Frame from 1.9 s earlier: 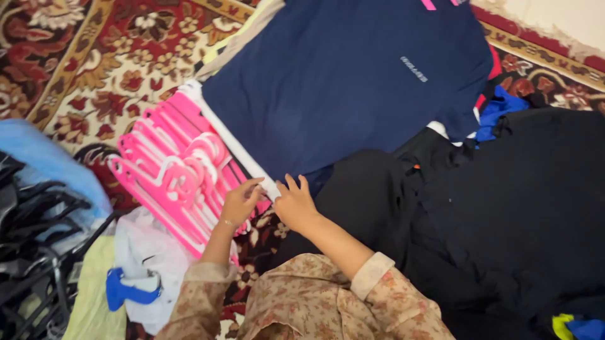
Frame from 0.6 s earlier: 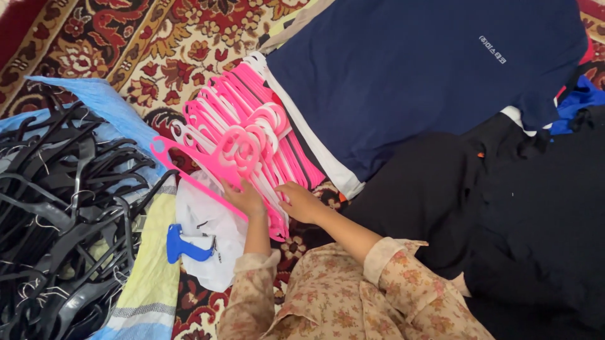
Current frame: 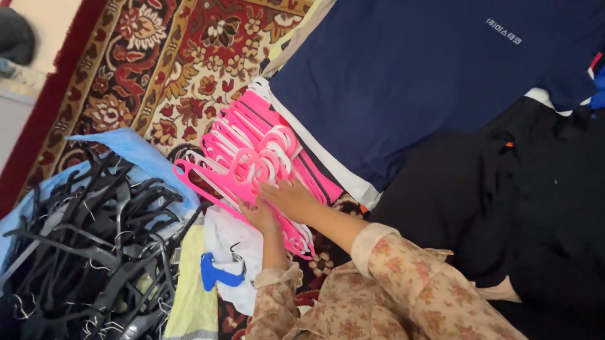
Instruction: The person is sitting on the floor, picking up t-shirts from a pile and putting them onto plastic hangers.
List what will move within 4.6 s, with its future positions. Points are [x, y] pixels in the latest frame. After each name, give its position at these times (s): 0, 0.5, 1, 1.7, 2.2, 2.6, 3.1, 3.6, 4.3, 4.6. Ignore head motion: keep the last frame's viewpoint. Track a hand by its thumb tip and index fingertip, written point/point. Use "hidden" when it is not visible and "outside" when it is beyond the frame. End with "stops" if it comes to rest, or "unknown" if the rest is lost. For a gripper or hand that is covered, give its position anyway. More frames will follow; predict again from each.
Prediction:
pink plastic hanger: [234, 194] [222, 187] [267, 123] outside outside outside outside outside outside outside
black t-shirt with white neck label: [558, 203] [558, 203] [558, 203] [558, 203] [558, 203] [558, 203] outside outside outside outside
left hand: [257, 189]/[235, 190] [244, 183]/[226, 182] [289, 178]/[271, 159] outside outside outside outside outside outside outside
right hand: [278, 200]/[259, 189] [275, 186]/[258, 179] [304, 154]/[307, 117] outside outside outside outside outside outside outside

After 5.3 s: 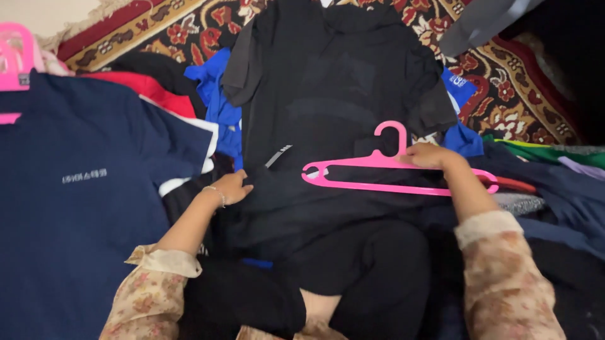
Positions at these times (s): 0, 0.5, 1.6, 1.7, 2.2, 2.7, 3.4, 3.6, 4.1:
pink plastic hanger: [383, 168] [347, 136] [343, 172] [343, 170] [337, 174] [300, 190] [269, 167] [272, 168] [282, 173]
black t-shirt with white neck label: [326, 208] [322, 207] [328, 222] [328, 221] [324, 227] [314, 233] [302, 230] [302, 229] [316, 219]
left hand: [249, 186]/[243, 179] [255, 201]/[266, 174] [246, 217]/[258, 205] [244, 216]/[258, 204] [261, 207]/[265, 200] [271, 202]/[271, 181] [248, 184]/[244, 164] [252, 184]/[248, 165] [256, 188]/[257, 168]
right hand: [400, 159]/[409, 166] [370, 131]/[369, 127] [350, 155]/[363, 153] [350, 155]/[363, 152] [343, 157]/[356, 152] [298, 176]/[311, 169] [294, 193]/[292, 188] [287, 203]/[287, 198] [362, 163]/[360, 167]

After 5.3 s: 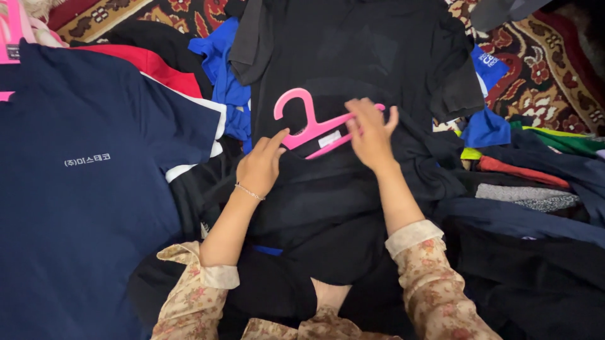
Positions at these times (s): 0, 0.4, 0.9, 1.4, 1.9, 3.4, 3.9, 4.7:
pink plastic hanger: [304, 140] [301, 136] [303, 140] [301, 141] [319, 135] [389, 2] [367, 182] [367, 182]
black t-shirt with white neck label: [326, 189] [323, 184] [325, 182] [324, 188] [329, 185] [345, 126] [333, 128] [337, 162]
left hand: [284, 149]/[287, 131] [277, 147]/[280, 130] [279, 151]/[284, 135] [280, 149]/[284, 134] [264, 156]/[268, 144] [271, 158]/[276, 147] [254, 169]/[242, 165] [238, 236]/[231, 219]
right hand: [349, 121]/[347, 104] [368, 117]/[382, 108] [382, 113]/[383, 111] [362, 116]/[370, 107] [383, 119]/[379, 118] [427, 30]/[430, 28] [400, 126]/[404, 114] [406, 233]/[416, 214]

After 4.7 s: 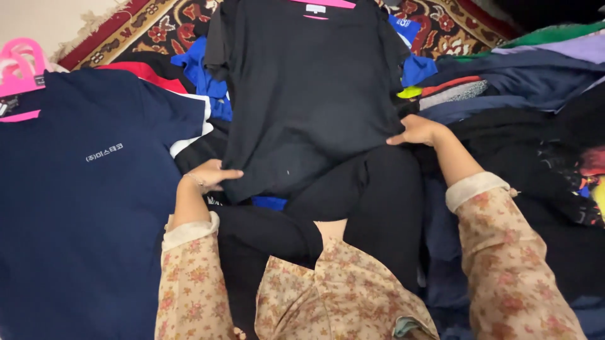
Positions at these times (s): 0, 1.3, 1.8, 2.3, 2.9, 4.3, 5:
pink plastic hanger: [320, 4] [320, 4] [320, 4] [320, 4] [320, 35] outside outside
black t-shirt with white neck label: [312, 99] [320, 149] [315, 160] [312, 156] [325, 138] [231, 111] [59, 239]
left hand: [241, 173]/[233, 168] [215, 226]/[220, 221] [172, 256]/[177, 245] [213, 232]/[214, 235] [246, 156]/[242, 145] [183, 221]/[182, 203] outside
right hand: [383, 140]/[390, 128] [430, 250]/[422, 231] [469, 262]/[454, 244] [389, 234]/[387, 216] [368, 46]/[369, 41] outside [32, 48]/[24, 25]

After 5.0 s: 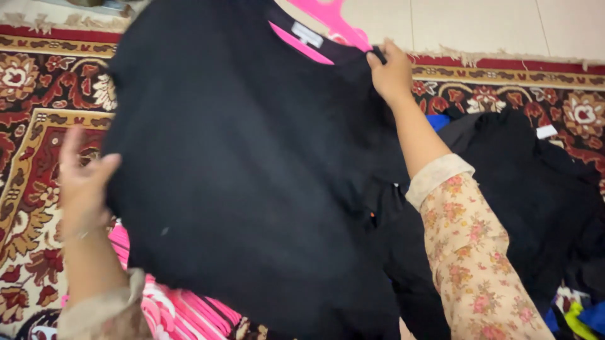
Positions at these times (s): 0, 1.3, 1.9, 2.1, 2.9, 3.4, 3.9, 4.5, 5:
pink plastic hanger: [317, 19] [330, 46] stops
black t-shirt with white neck label: [255, 165] [274, 153] [267, 167] [276, 176] [281, 163] [283, 163] [276, 149] [270, 150] [266, 142]
left hand: [114, 166]/[75, 129] [268, 282]/[269, 232] [245, 249]/[239, 233] [225, 239]/[231, 231] [197, 263]/[211, 250] [282, 275]/[293, 254] [279, 269]/[286, 260] [355, 178]/[364, 165] [364, 181]/[371, 154]
right hand: [371, 57]/[382, 43] [348, 179]/[351, 154] [339, 268]/[347, 254] [327, 283]/[336, 282] [246, 330]/[241, 315] [368, 216]/[363, 199] [415, 168]/[411, 177] [418, 175]/[448, 164] [410, 205]/[421, 184]

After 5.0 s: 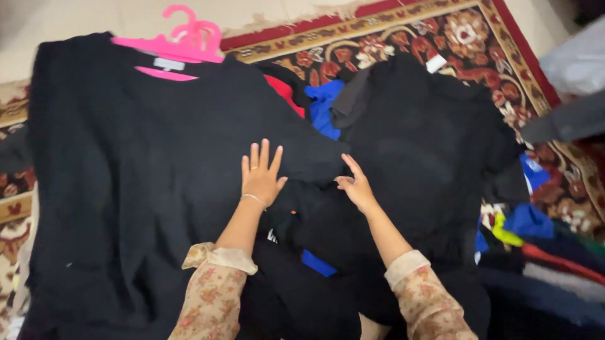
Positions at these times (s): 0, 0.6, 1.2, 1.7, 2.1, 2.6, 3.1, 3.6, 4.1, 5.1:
black t-shirt with white neck label: [156, 189] [220, 161] stops
white plastic hanger: outside outside outside outside outside outside outside [514, 190] [541, 140] [543, 121]
left hand: [284, 179]/[279, 149] [277, 190]/[282, 179] outside outside outside outside outside/[227, 332] [404, 180]/[416, 163] [395, 133]/[395, 124] [396, 109]/[396, 104]
right hand: [340, 182]/[342, 155] [336, 224]/[341, 205] outside outside outside outside [293, 302]/[314, 249] [470, 173]/[477, 172] [521, 161]/[524, 164] [544, 146]/[545, 142]

